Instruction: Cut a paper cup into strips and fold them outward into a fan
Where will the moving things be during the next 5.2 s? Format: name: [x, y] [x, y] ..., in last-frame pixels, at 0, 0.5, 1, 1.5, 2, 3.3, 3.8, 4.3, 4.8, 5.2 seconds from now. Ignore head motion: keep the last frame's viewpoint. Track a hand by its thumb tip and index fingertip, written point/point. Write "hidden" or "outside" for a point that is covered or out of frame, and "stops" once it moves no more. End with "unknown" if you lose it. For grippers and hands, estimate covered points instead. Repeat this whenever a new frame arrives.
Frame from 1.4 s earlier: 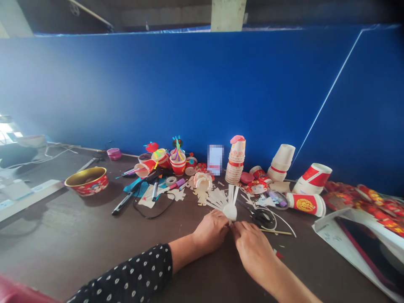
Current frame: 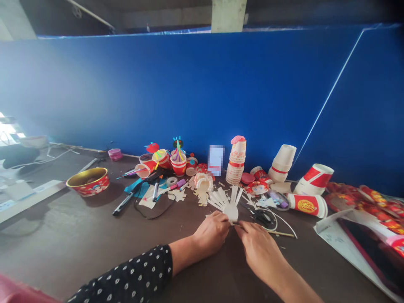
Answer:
thin wooden stick: [264, 230] [265, 232] [265, 231] [265, 230] [265, 230] [264, 229] [265, 230] [265, 231] [273, 233] [274, 233]
left hand: [229, 227]/[227, 234] [229, 227]/[229, 232] [228, 230]/[230, 230] [228, 227]/[228, 228] [230, 222]/[227, 227] stops
right hand: [246, 234]/[234, 229] [246, 234]/[235, 228] [246, 233]/[235, 227] [245, 232]/[235, 225] [248, 233]/[235, 229] [246, 231]/[235, 228] [243, 227]/[235, 226] [243, 219]/[240, 227] [255, 223]/[250, 229] [236, 217]/[234, 225]

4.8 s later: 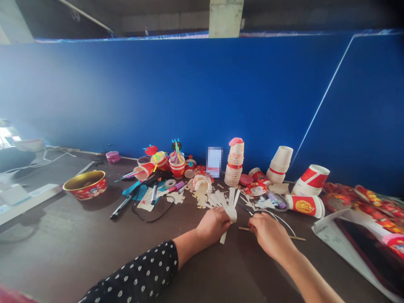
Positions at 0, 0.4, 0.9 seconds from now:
right hand: [253, 224]/[249, 231] [235, 218]/[233, 226] [236, 221]/[231, 226]

